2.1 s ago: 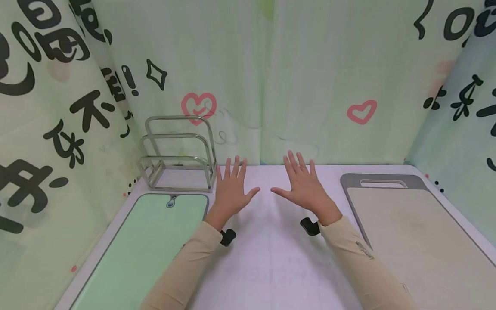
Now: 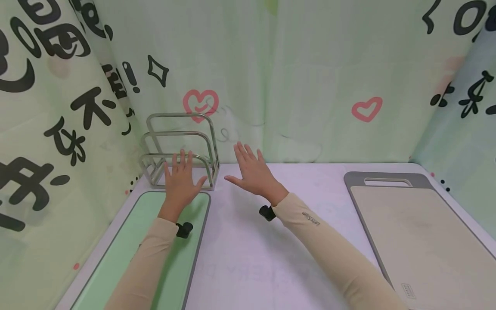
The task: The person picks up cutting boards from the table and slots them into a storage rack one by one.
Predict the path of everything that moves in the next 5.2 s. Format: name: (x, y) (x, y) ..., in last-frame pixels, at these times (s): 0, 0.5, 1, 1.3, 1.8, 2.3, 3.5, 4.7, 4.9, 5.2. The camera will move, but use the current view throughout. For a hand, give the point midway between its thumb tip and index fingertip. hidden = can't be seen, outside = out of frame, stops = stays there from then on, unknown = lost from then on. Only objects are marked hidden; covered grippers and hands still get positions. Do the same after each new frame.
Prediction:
metal wire cutting board rack: (181, 152) (181, 152) (181, 152) (181, 152) (181, 152) (181, 152) (180, 151) (185, 152) (188, 151) (191, 150)

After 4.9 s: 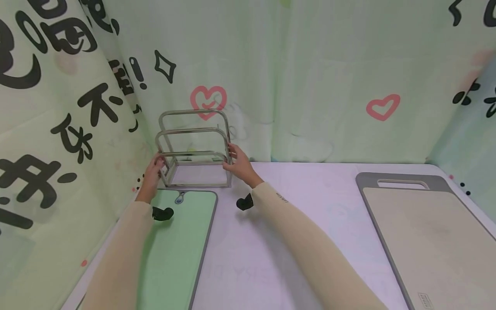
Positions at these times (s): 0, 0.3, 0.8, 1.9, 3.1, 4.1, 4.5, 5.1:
metal wire cutting board rack: (195, 149) (198, 148) (205, 149) (208, 149) (225, 149) (234, 149) (239, 149) (247, 149)
left hand: (170, 155) (173, 155) (180, 155) (184, 161) (200, 162) (209, 163) (214, 163) (221, 163)
right hand: (232, 153) (236, 153) (244, 152) (246, 154) (264, 154) (274, 155) (279, 156) (286, 156)

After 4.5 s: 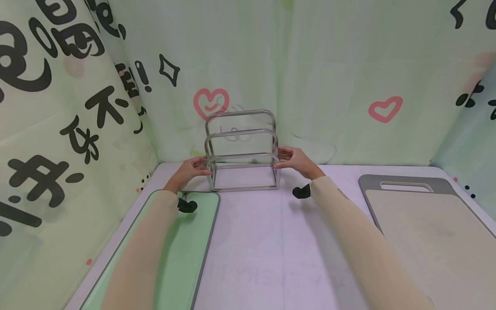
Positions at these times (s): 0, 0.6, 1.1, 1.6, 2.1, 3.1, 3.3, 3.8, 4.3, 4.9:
metal wire cutting board rack: (242, 151) (249, 151) (258, 151) (263, 152) (267, 153) (274, 156) (276, 157) (281, 157) stops
left hand: (217, 164) (224, 164) (232, 164) (236, 164) (240, 166) (246, 168) (248, 168) (252, 169) unknown
right hand: (281, 157) (288, 158) (297, 159) (302, 160) (307, 162) (313, 165) (316, 165) (321, 167) stops

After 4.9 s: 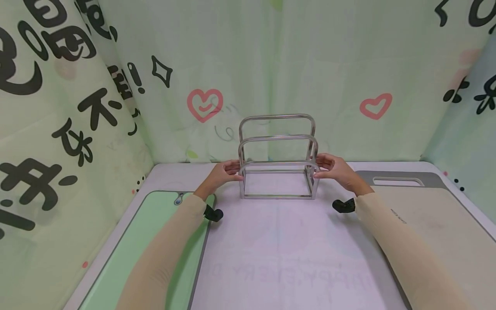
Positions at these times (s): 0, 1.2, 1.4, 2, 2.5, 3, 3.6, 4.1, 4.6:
left hand: (249, 169) (255, 174) (255, 174) (255, 174) (250, 171) (249, 165) (264, 161) (291, 173) (318, 190)
right hand: (318, 166) (325, 170) (325, 170) (327, 169) (331, 167) (341, 164) (351, 162) (367, 166) (387, 171)

